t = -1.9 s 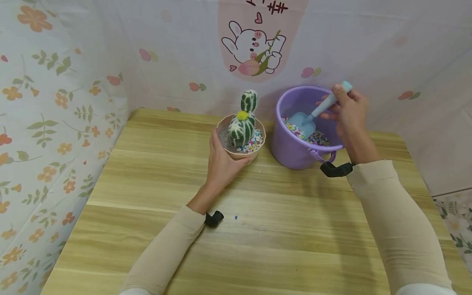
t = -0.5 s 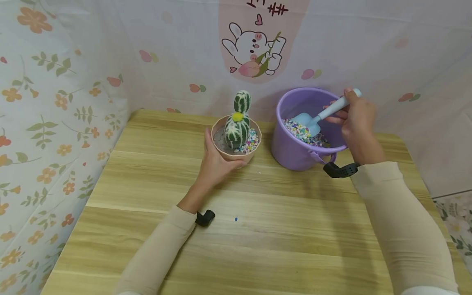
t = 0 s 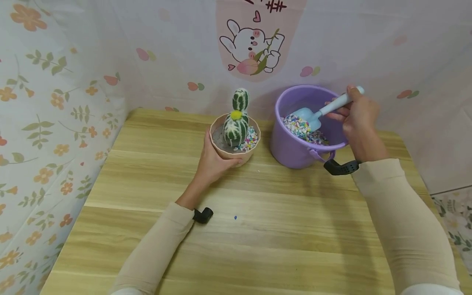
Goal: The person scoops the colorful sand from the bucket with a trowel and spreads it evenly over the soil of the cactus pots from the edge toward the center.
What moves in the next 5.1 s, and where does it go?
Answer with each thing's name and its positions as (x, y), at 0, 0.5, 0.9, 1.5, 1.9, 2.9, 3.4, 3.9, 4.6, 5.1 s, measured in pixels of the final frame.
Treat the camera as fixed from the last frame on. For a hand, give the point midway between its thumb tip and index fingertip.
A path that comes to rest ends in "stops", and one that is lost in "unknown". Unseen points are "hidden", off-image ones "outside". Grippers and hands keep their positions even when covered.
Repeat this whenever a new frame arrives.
light blue trowel: (322, 112) (328, 108) (333, 107) (335, 116) (328, 127) (307, 148) (299, 151) (292, 151) (284, 147) (280, 143)
right hand: (352, 84) (364, 80) (375, 84) (384, 98) (380, 114) (352, 137) (340, 145) (333, 145) (321, 139) (314, 132)

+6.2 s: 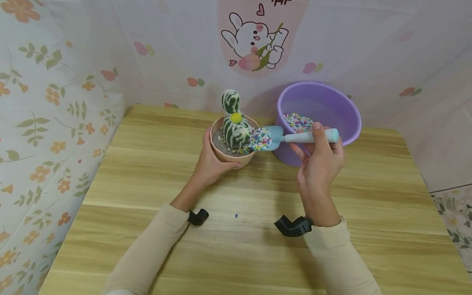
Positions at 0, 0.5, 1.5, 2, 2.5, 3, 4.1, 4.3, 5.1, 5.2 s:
light blue trowel: (286, 138) (287, 137) (292, 135) (290, 135) (289, 134) (289, 133) (311, 113) (329, 104) (342, 100) (342, 99)
right hand: (319, 126) (321, 123) (324, 120) (321, 120) (318, 118) (316, 116) (350, 94) (373, 84) (378, 75) (377, 72)

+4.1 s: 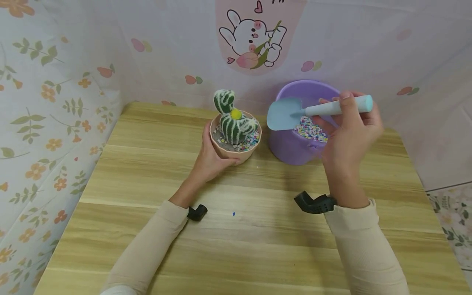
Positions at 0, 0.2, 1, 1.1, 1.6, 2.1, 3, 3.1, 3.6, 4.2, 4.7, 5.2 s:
light blue trowel: (308, 111) (326, 103) (340, 99) (339, 98) (340, 99) (340, 103) (332, 106) (332, 106) (332, 106) (332, 108) (331, 111) (331, 113)
right hand: (348, 93) (370, 83) (375, 74) (374, 71) (362, 69) (355, 74) (342, 85) stops

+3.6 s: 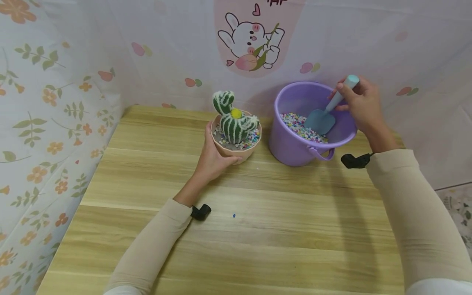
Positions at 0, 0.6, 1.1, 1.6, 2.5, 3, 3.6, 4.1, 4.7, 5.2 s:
light blue trowel: (330, 107) (331, 109) (330, 112) (330, 114) (331, 110) (334, 108) (337, 104) (340, 107) (335, 110) (324, 117)

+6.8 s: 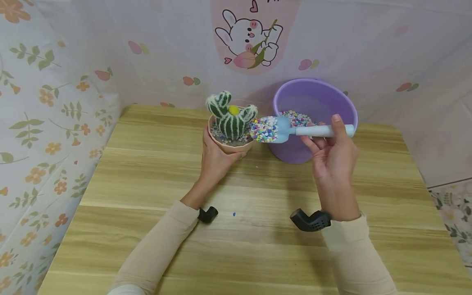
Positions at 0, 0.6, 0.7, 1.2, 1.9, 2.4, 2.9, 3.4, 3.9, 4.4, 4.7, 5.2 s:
light blue trowel: (296, 131) (288, 133) (286, 133) (284, 133) stops
right hand: (336, 117) (326, 119) (324, 119) (319, 118) (319, 118) (317, 118) stops

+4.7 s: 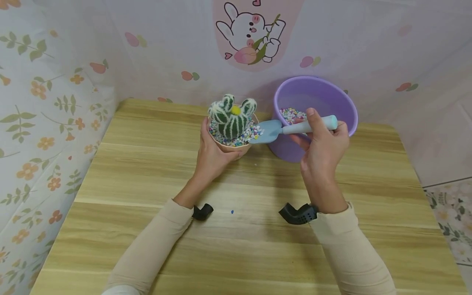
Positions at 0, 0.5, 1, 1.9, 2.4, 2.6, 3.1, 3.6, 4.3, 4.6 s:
light blue trowel: (285, 130) (284, 130) (281, 132) (299, 118) (328, 101) (337, 96) (334, 95) (329, 96) (321, 98) (318, 93)
right hand: (318, 115) (319, 113) (315, 110) (339, 92) (378, 78) (389, 71) (381, 68) (362, 69) (342, 74) (339, 71)

